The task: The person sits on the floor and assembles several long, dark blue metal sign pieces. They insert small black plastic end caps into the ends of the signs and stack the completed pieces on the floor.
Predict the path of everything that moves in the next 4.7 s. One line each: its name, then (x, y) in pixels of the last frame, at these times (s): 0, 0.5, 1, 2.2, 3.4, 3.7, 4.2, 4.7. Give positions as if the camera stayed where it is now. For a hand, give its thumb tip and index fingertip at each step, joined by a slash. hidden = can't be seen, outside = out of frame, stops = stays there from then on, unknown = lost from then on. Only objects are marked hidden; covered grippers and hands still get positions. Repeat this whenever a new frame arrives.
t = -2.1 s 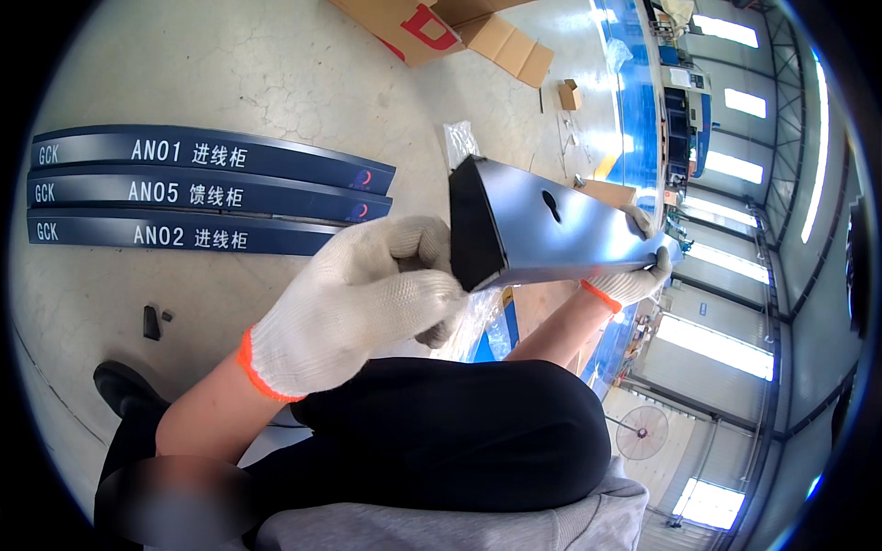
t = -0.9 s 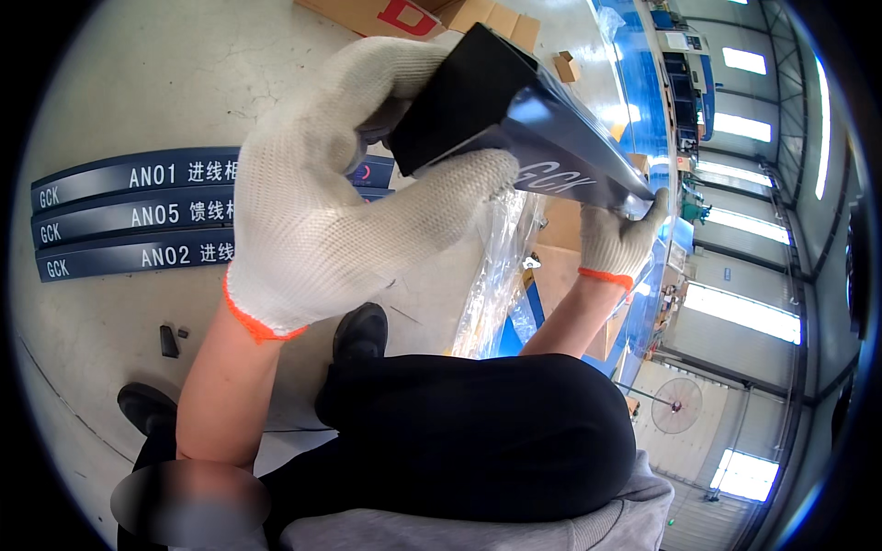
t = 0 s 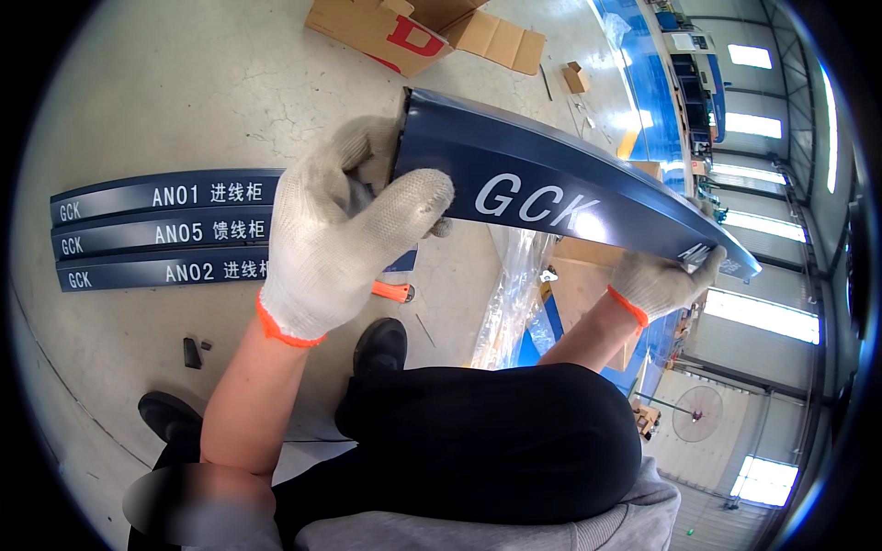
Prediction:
dark blue metal sign marked AN04: (599, 200) (653, 194) (570, 46) (574, 211) (425, 151) (423, 134) (106, 217) (32, 264)
black plastic end cap: (192, 354) (192, 354) (192, 354) (192, 354) (192, 354) (192, 354) (192, 354) (236, 294)
left hand: (444, 176)/(429, 152) (399, 208)/(423, 233) (364, 229)/(388, 248) (587, 284)/(550, 177) (380, 127)/(371, 128) (406, 141)/(391, 131) (266, 167)/(268, 130) (49, 205)/(56, 179)
right hand: (721, 252)/(712, 216) (769, 245)/(780, 213) (509, 52)/(528, 32) (635, 196)/(614, 165) (625, 186)/(598, 172) (593, 180)/(575, 171) (412, 174)/(381, 183) (216, 375)/(190, 360)

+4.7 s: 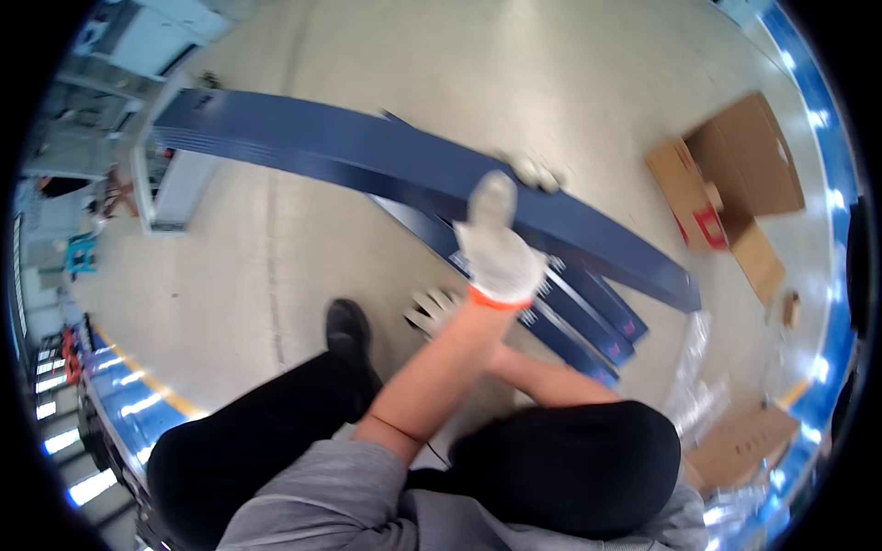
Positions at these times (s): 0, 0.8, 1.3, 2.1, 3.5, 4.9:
dark blue metal sign marked AN04: (441, 176) (483, 142) (590, 230) (556, 228) (620, 271) (620, 290)
black plastic end cap: (494, 314) (610, 306) (729, 349) (664, 344) (694, 397) (711, 406)
left hand: (504, 173)/(509, 160) (553, 172)/(560, 148) (454, 151)/(481, 138) (556, 204)/(571, 193) (614, 202)/(639, 242) (622, 219)/(632, 233)
right hand: (423, 344)/(411, 318) (612, 302)/(607, 297) (728, 357)/(729, 339) (655, 347)/(646, 308) (701, 391)/(704, 383) (688, 423)/(705, 392)

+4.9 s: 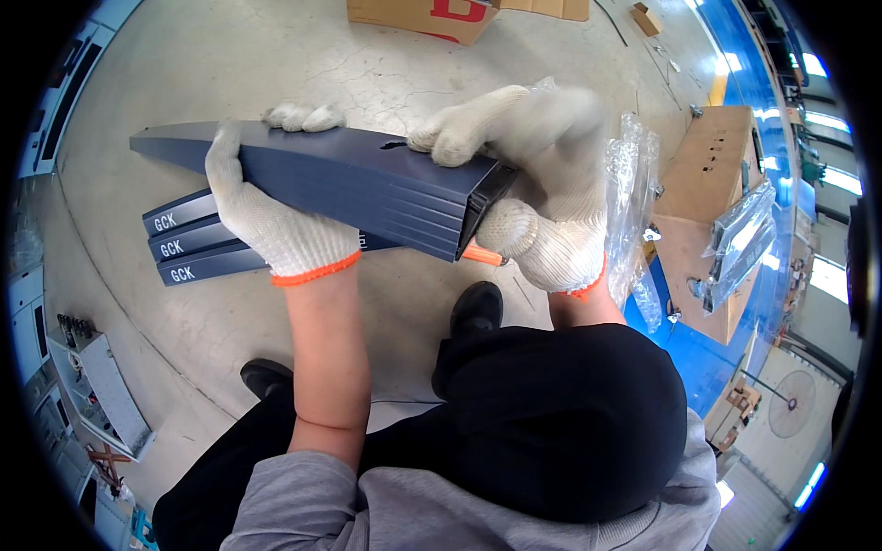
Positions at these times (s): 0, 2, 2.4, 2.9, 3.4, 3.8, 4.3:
dark blue metal sign marked AN04: (317, 171) (332, 162) (339, 165) (325, 205) (327, 215) (313, 199) (324, 144)
black plastic end cap: (485, 204) (484, 188) (504, 208) (527, 194) (570, 260) (549, 217) (518, 213)
left hand: (228, 130)/(270, 118) (274, 151)/(289, 110) (282, 165)/(299, 115) (227, 238)/(204, 127) (223, 255)/(186, 114) (222, 250)/(170, 119) (243, 143)/(304, 48)
right hand: (485, 257)/(489, 181) (467, 186)/(436, 132) (482, 180)/(465, 112) (485, 221)/(448, 137) (584, 209)/(474, 144) (546, 156)/(479, 113) (431, 233)/(453, 150)

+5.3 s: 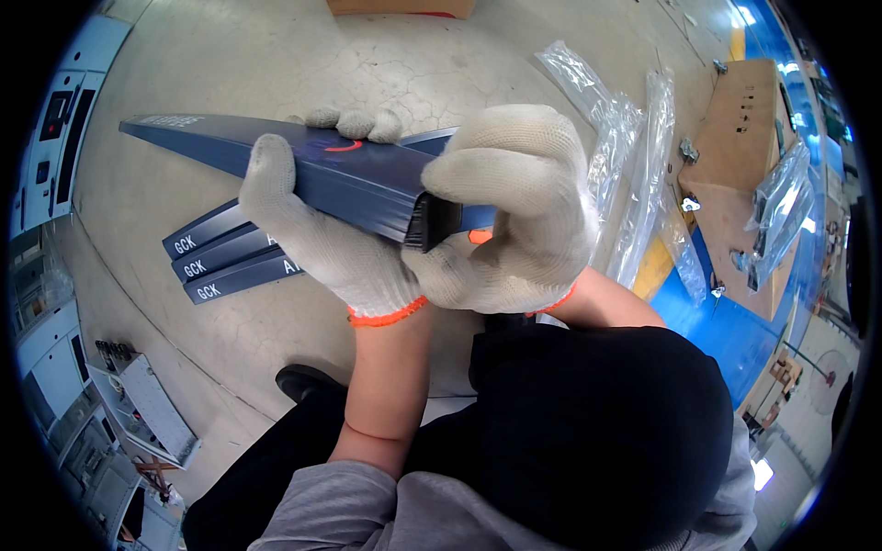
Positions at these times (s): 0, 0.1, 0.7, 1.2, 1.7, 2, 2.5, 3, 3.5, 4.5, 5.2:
dark blue metal sign marked AN04: (296, 163) (305, 161) (313, 153) (310, 153) (305, 151) (301, 154) (307, 154) (312, 154) (301, 167) (298, 153) (294, 193)
black plastic end cap: (436, 220) (443, 217) (442, 205) (461, 205) (506, 152) (466, 193) (452, 191) (449, 194) (413, 205) (424, 251) (388, 292)
left hand: (259, 156)/(329, 121) (260, 148)/(325, 120) (281, 137)/(335, 122) (272, 137)/(331, 121) (263, 138)/(325, 114) (259, 140)/(332, 118) (268, 151)/(347, 121) (262, 158)/(344, 122) (268, 173)/(341, 138) (376, 219)/(345, 194) (340, 262)/(365, 217)
right hand: (416, 237)/(435, 174) (427, 228)/(440, 170) (450, 223)/(449, 202) (428, 221)/(445, 175) (488, 168)/(493, 91) (422, 221)/(434, 134) (386, 241)/(422, 146) (408, 263)/(421, 157) (393, 239)/(384, 153) (386, 279)/(364, 170) (389, 313)/(337, 226)

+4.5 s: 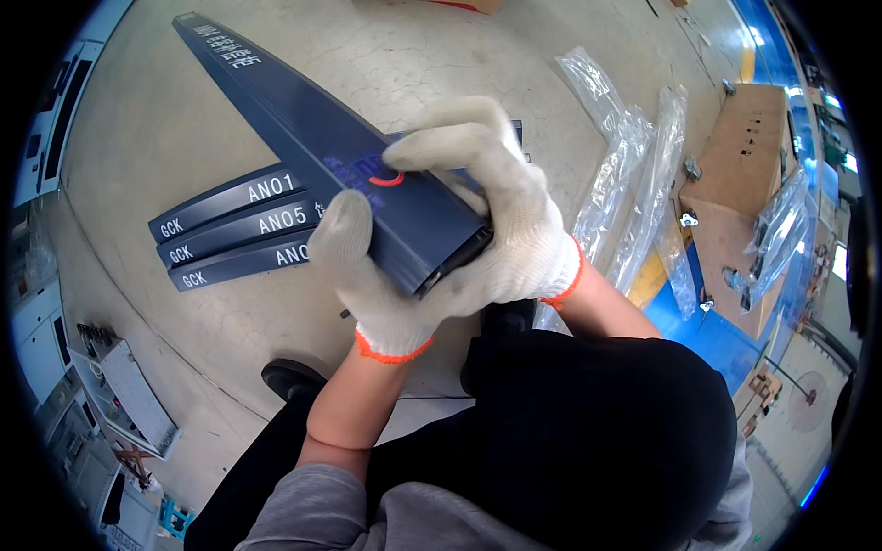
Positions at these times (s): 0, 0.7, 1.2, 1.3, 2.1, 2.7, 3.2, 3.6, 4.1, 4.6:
dark blue metal sign marked AN04: (317, 138) (304, 183) (322, 178) (315, 184) (299, 175) (321, 188) (326, 165) (374, 108) (674, 40) outside
black plastic end cap: (456, 262) (411, 303) (424, 287) (419, 290) (393, 254) (426, 275) (449, 251) (499, 269) hidden hidden
left hand: (406, 223)/(365, 189) (355, 266)/(381, 215) (397, 277)/(391, 214) (369, 263)/(391, 200) (318, 220)/(377, 174) (351, 244)/(395, 215) (406, 216)/(451, 207) (501, 245)/(502, 208) (498, 165)/(475, 136) (525, 61)/(482, 21)
right hand: (407, 288)/(397, 166) (407, 324)/(358, 227) (449, 305)/(468, 252) (442, 310)/(465, 257) (423, 250)/(445, 223) (449, 280)/(457, 233) (469, 244)/(492, 198) (486, 209)/(471, 112) (738, 2)/outside unknown

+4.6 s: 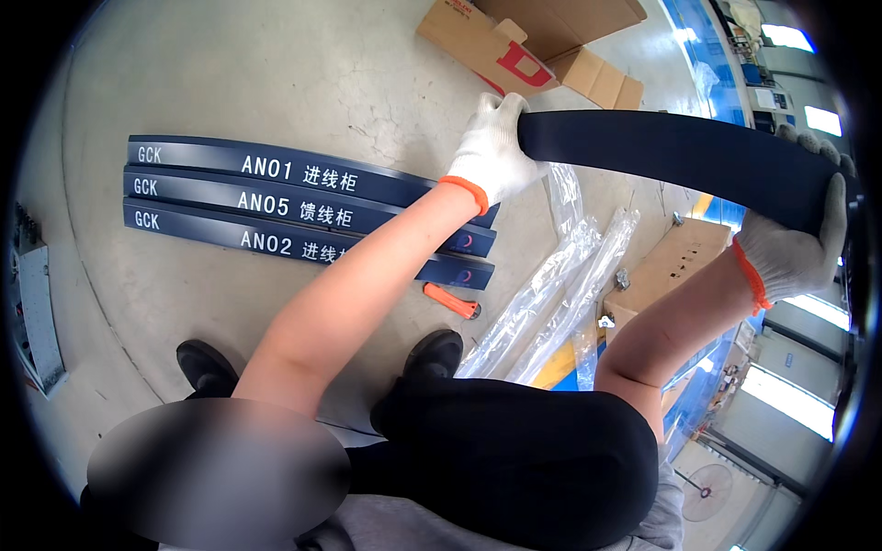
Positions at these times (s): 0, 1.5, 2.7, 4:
dark blue metal sign marked AN04: (682, 149) (611, 77) (685, 308) (694, 123)
left hand: (537, 158)/(519, 113) (562, 147)/(541, 87) (515, 261)/(540, 219) (429, 203)/(419, 174)
right hand: (824, 178)/(817, 139) (698, 76)/(692, 56) (784, 383)/(813, 349) (652, 101)/(684, 101)

